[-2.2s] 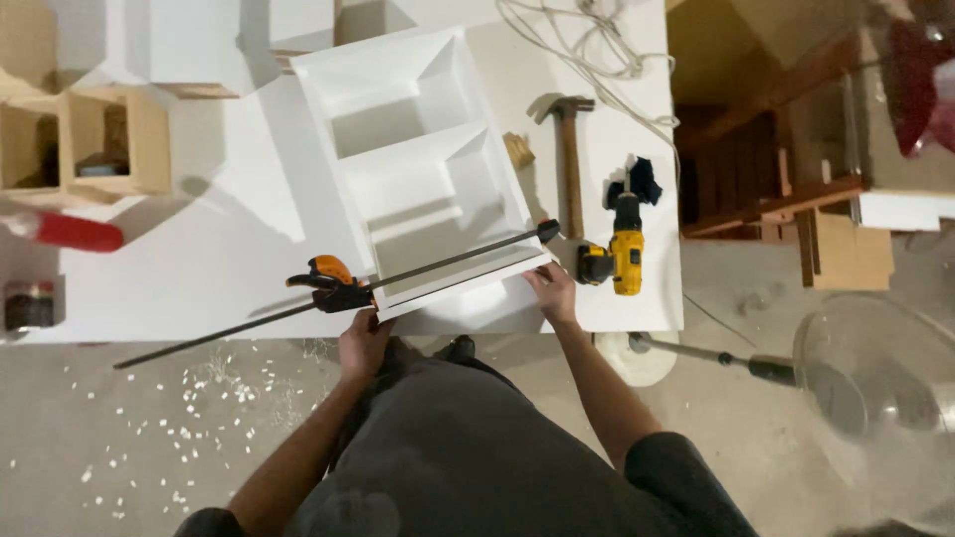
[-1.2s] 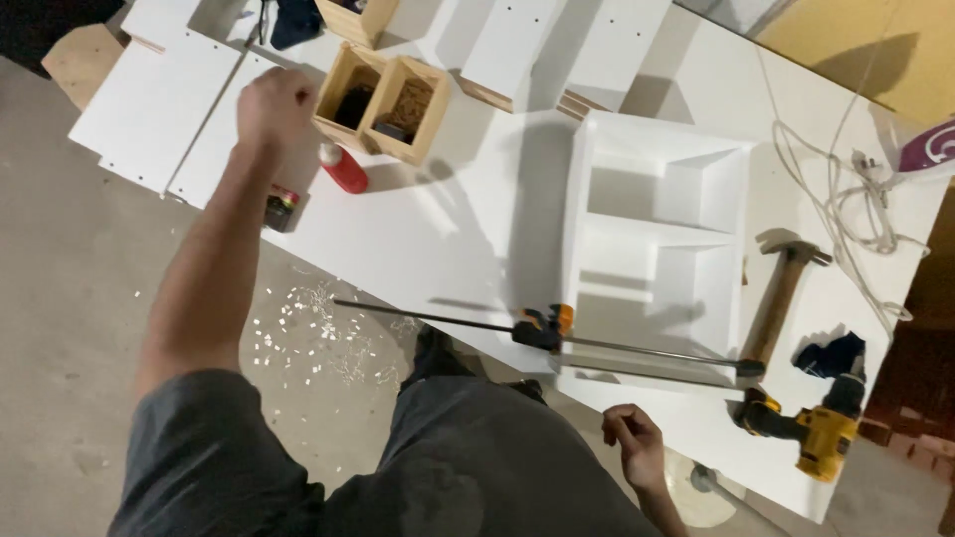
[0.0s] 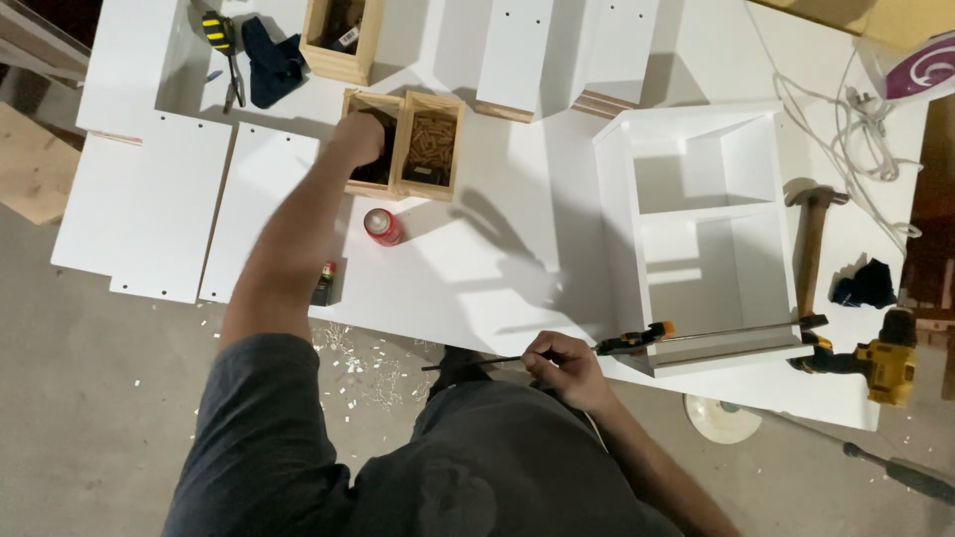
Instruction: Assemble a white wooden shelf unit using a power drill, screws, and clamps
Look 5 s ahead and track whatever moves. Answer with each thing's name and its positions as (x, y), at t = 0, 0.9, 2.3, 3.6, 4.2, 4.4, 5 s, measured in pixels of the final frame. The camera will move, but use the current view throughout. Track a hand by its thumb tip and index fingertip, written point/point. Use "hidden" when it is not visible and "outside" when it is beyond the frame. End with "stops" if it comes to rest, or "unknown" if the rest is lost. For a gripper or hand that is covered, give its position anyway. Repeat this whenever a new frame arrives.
black screw: hidden hidden hidden (770, 376) (758, 351) (761, 353) (750, 353)
left hand: (375, 145)/(377, 147) (630, 325)/(627, 306) (739, 398)/(735, 385) (743, 406)/(741, 391) (722, 404)/(720, 391) (719, 404)/(717, 391) (716, 409)/(710, 394)
right hand: (526, 358)/(529, 363) (650, 337)/(655, 325) (784, 360)/(784, 355) (776, 384)/(771, 382) (763, 357)/(753, 357) (771, 362)/(748, 360) (749, 388)/(738, 386)

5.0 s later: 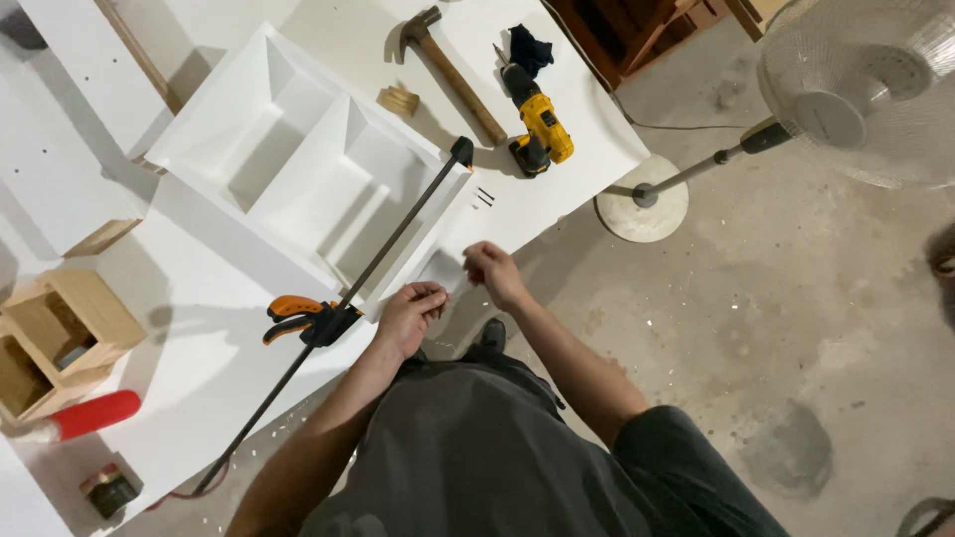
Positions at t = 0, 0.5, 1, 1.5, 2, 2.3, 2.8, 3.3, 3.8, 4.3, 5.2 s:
black screw: hidden hidden (382, 354) (390, 328) stops
left hand: (447, 295)/(439, 286) (435, 303)/(424, 302) (379, 350)/(371, 348) (364, 375)/(358, 336) (368, 368)/(373, 315) (363, 374)/(371, 318) (367, 374)/(371, 319) (351, 370)/(368, 322) (346, 377)/(366, 327) (348, 372)/(368, 322) (405, 363)/(383, 374)
right hand: (473, 247)/(469, 252) (432, 320)/(437, 305) (387, 358)/(392, 352) (396, 334)/(402, 329) (402, 321)/(394, 339) (403, 317)/(397, 338) (371, 377)/(374, 363) (398, 333)/(404, 329) (405, 321)/(394, 335) (434, 320)/(409, 329) (479, 303)/(469, 320)

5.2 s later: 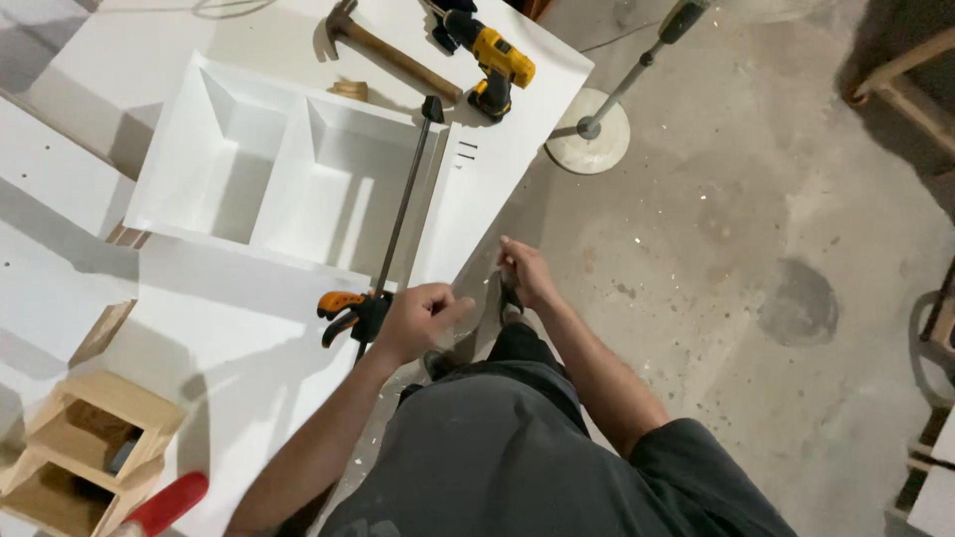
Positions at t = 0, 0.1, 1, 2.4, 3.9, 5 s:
yellow and black cordless drill: (498, 58) (498, 58) (498, 58) (574, 155) (558, 174) (555, 164)
left hand: (471, 294)/(452, 316) (473, 271)/(452, 281) (469, 138)/(420, 132) (464, 147)/(425, 135) stops
right hand: (502, 238)/(499, 259) (489, 226)/(488, 234) (453, 167)/(450, 140) (540, 175)/(552, 201) (531, 198)/(537, 202) (524, 186)/(536, 202)

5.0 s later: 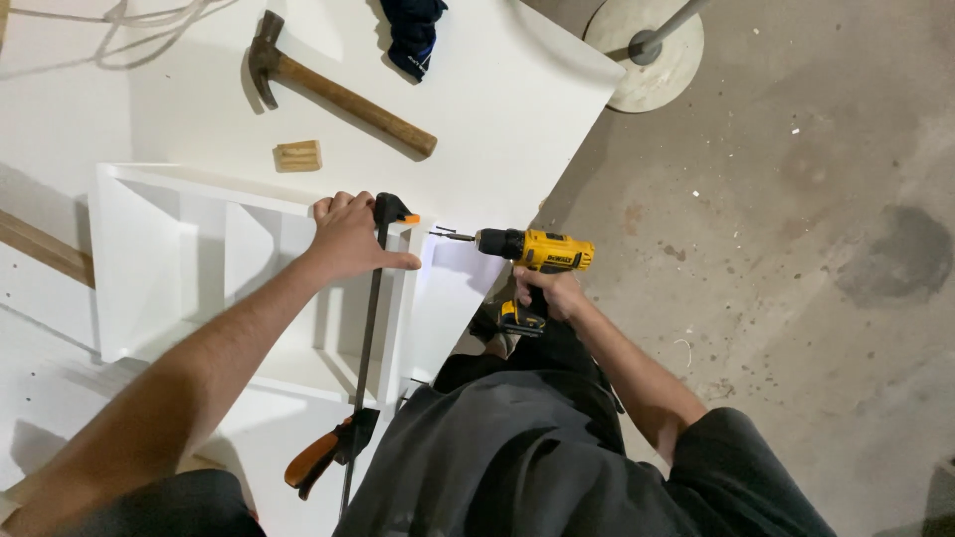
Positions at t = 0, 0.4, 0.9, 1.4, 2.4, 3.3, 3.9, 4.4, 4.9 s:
yellow and black cordless drill: (546, 251) (554, 263) (561, 361) (538, 460) (512, 434) (508, 430) (503, 417) (501, 416) (497, 410)
black screw: (407, 401) (407, 401) (407, 401) (407, 401) (407, 401) (406, 396) (404, 387) stops
left hand: (420, 268)/(383, 235) (418, 267)/(380, 235) (390, 345)/(387, 279) (368, 412)/(402, 385) (362, 406)/(384, 376) stops
right hand: (510, 269)/(524, 293) (527, 285)/(526, 272) (542, 367)/(540, 350) (513, 457)/(508, 455) (485, 432)/(487, 457) (476, 431)/(490, 461) (476, 425)/(478, 446) (473, 421)/(478, 445) (472, 419)/(468, 432)

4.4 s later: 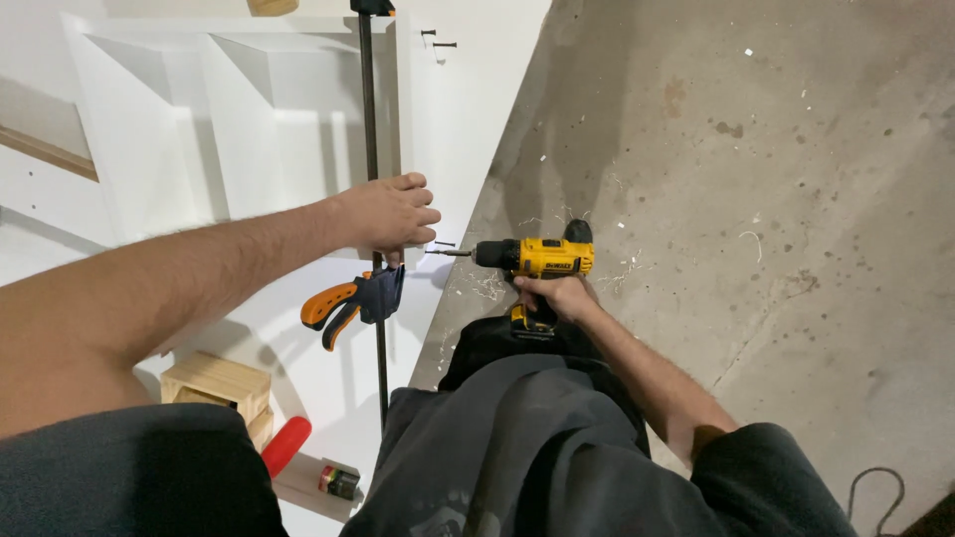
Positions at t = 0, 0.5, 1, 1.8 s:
right hand: (516, 281)/(526, 308) (515, 283)/(513, 299) (518, 285)/(498, 276) (505, 281)/(501, 289)

